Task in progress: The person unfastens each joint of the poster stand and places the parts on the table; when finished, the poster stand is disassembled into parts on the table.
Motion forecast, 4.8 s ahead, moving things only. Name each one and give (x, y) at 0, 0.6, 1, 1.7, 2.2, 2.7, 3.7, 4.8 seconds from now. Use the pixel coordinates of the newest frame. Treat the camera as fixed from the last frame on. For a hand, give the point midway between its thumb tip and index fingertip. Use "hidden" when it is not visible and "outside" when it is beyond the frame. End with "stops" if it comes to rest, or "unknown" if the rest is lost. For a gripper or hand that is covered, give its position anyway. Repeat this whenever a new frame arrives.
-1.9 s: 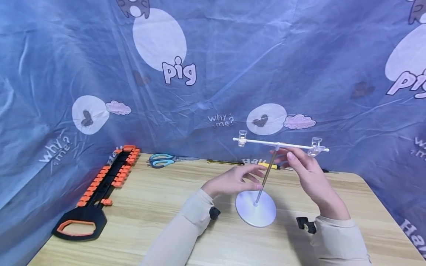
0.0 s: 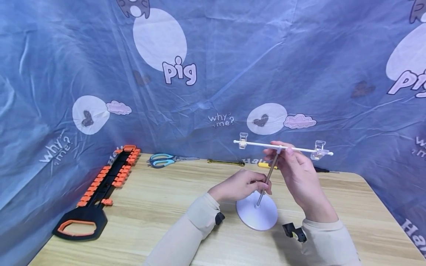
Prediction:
white crossbar with clear clips: (280, 147) (281, 148) (281, 148) (281, 148) (298, 142) (303, 141) (338, 144) (336, 149)
right hand: (283, 147) (279, 152) (280, 152) (280, 150) (298, 145) (303, 140) (336, 140) (334, 149)

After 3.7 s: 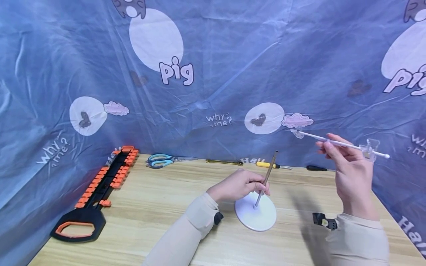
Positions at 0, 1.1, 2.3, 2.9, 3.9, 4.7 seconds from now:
white crossbar with clear clips: (335, 143) (332, 148) (290, 174) (285, 190) (290, 189) (290, 189)
right hand: (333, 139) (330, 148) (294, 176) (290, 191) (297, 192) (296, 190)

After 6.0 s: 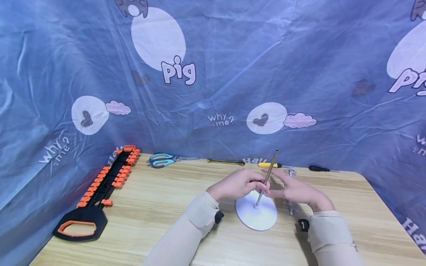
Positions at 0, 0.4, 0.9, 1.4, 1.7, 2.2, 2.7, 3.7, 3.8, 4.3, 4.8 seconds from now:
thin metal rod: (267, 177) (267, 177) (268, 177) (267, 177) (267, 177) (267, 178) (266, 171) (215, 126) (217, 128) (225, 138) (227, 159)
left hand: (273, 191) (273, 191) (273, 189) (273, 191) (272, 191) (273, 191) (270, 177) (230, 139) (230, 140) (234, 139) (233, 152)
right hand: (269, 183) (259, 199) (254, 209) (256, 213) stops

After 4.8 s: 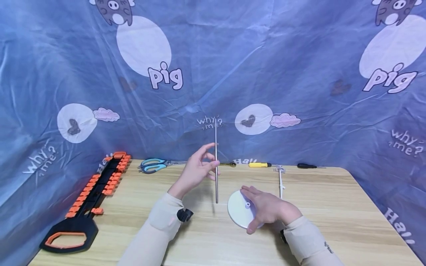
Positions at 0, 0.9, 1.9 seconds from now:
thin metal rod: (216, 160) (215, 180) (212, 201)
left hand: (222, 153) (222, 170) (219, 195)

